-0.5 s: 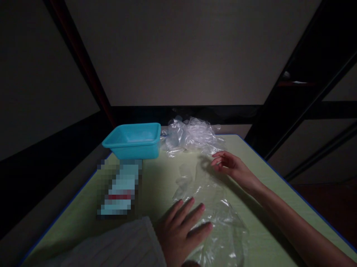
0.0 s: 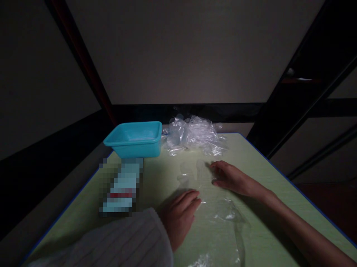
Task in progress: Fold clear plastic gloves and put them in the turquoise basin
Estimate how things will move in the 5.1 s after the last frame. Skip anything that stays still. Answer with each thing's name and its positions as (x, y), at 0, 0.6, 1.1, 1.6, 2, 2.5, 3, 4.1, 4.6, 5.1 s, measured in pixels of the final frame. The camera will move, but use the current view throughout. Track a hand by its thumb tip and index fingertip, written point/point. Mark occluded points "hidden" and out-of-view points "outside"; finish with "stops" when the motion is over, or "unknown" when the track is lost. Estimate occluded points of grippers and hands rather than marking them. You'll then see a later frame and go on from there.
clear plastic glove: (211, 214) (210, 214) (209, 210) (197, 202) (194, 199) (193, 199) (197, 200) (209, 210) (211, 206) (209, 207)
left hand: (194, 220)/(204, 205) (194, 220)/(198, 195) (192, 219)/(197, 194) (180, 203)/(186, 184) (204, 249)/(215, 220) outside/(220, 229) outside/(220, 230) outside/(227, 257) (195, 263)/(202, 238) (180, 224)/(191, 221)
right hand: (213, 182)/(210, 171) (213, 186)/(218, 179) (219, 171)/(222, 160) (226, 163)/(229, 159) (212, 187)/(212, 181) (210, 202)/(197, 179) (225, 188)/(213, 173) (218, 181)/(198, 173) (238, 174)/(222, 172) (211, 180)/(197, 168)

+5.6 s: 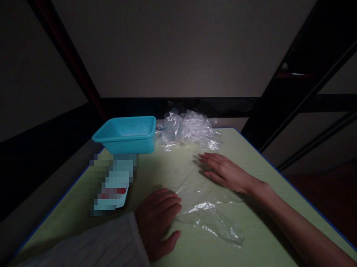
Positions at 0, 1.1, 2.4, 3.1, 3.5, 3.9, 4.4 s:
clear plastic glove: (202, 198) (198, 192) (198, 190) (197, 191) (196, 191) (196, 194) (203, 211)
left hand: (176, 226)/(184, 210) (174, 211)/(177, 218) (183, 238)/(192, 208) (185, 253)/(192, 205) (188, 261)/(192, 202) (183, 235)/(187, 195) outside/(199, 227)
right hand: (205, 175)/(198, 164) (219, 211)/(205, 211) (197, 199)/(185, 180) (200, 206)/(191, 178) unknown

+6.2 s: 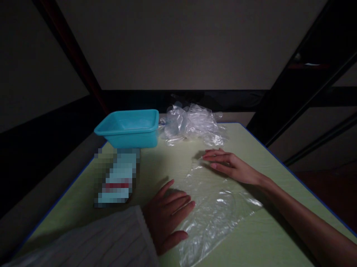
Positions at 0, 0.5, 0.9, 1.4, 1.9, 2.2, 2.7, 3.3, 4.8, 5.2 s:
clear plastic glove: (211, 204) (210, 203) (210, 204) (210, 203) (209, 204) (211, 206) (211, 208) (207, 207) (205, 209) (205, 210)
left hand: (190, 243)/(196, 206) (190, 242)/(197, 206) (191, 243)/(196, 206) (190, 242)/(196, 206) (192, 257)/(199, 213) outside/(203, 228) (183, 224)/(196, 211) (171, 199)/(183, 190) (173, 202)/(184, 190) (173, 202)/(185, 190)
right hand: (210, 166)/(201, 163) (214, 164)/(207, 167) (211, 171)/(202, 175) (218, 162)/(215, 178) (213, 163)/(210, 171) (208, 170)/(199, 165) (205, 179)/(191, 167) (204, 175)/(192, 163) outside outside

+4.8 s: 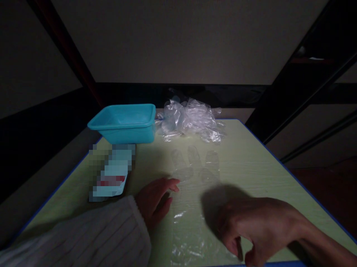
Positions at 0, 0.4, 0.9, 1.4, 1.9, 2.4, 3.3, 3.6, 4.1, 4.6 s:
clear plastic glove: (199, 204) (199, 204) (200, 203) (198, 194) (199, 196) (198, 203) (196, 202) (196, 188) (194, 172) (194, 171)
left hand: (167, 197)/(179, 185) (168, 197)/(179, 186) (163, 201)/(181, 188) (181, 223)/(184, 213) (175, 213)/(175, 220) (177, 219)/(178, 227) (167, 201)/(177, 182) (166, 196)/(173, 178) (169, 184)/(169, 171) (171, 181)/(168, 169)
right hand: outside outside/(248, 264) (247, 246)/(251, 258) (239, 218)/(243, 220) (228, 209)/(215, 197) (216, 205)/(206, 197) (221, 205)/(213, 201) (223, 195)/(214, 196) (215, 178)/(218, 187) (215, 176)/(214, 171)

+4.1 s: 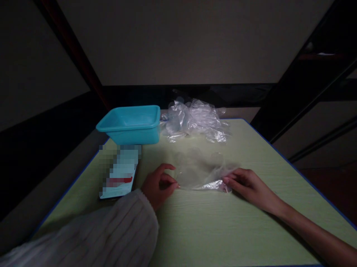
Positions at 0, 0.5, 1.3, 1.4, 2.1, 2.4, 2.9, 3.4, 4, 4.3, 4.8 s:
left hand: (176, 184)/(175, 172) (177, 181)/(174, 169) (176, 183)/(174, 169) (176, 183)/(175, 169) (176, 185)/(177, 170) (175, 189)/(181, 175) (194, 232)/(200, 188) (195, 237)/(199, 190) (182, 206)/(192, 190) (182, 204)/(190, 196) (181, 202)/(190, 195)
right hand: (222, 179)/(225, 188) (222, 176)/(220, 172) (220, 194)/(211, 175) (216, 211)/(205, 177) (218, 193)/(206, 168) (222, 179)/(211, 163) (215, 226)/(199, 180) (227, 219)/(210, 178) (231, 197)/(224, 195) (236, 194)/(235, 203) (236, 195)/(234, 202)

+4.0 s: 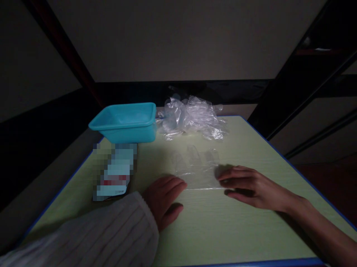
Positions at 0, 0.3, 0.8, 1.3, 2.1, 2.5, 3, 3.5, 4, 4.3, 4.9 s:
clear plastic glove: (196, 170) (196, 170) (196, 170) (196, 170) (196, 169) (197, 166) (197, 164) (200, 167) (206, 184) (205, 194) (199, 196)
left hand: (178, 204)/(188, 187) (178, 203)/(186, 194) (177, 200)/(186, 193) (176, 196)/(184, 183) (175, 192)/(182, 185) (173, 180)/(176, 182) (172, 175)/(175, 179) (169, 169)/(172, 171) (169, 175)/(164, 179) (172, 164)/(164, 167) (176, 171)/(168, 172)
right hand: (227, 193)/(220, 192) (232, 191)/(230, 200) (231, 192)/(229, 199) (220, 189)/(209, 185) (222, 186)/(214, 187) (222, 181)/(214, 180) (224, 175)/(215, 175) (227, 167)/(227, 169) (240, 166)/(240, 173) (221, 156)/(223, 163) (210, 166)/(210, 161)

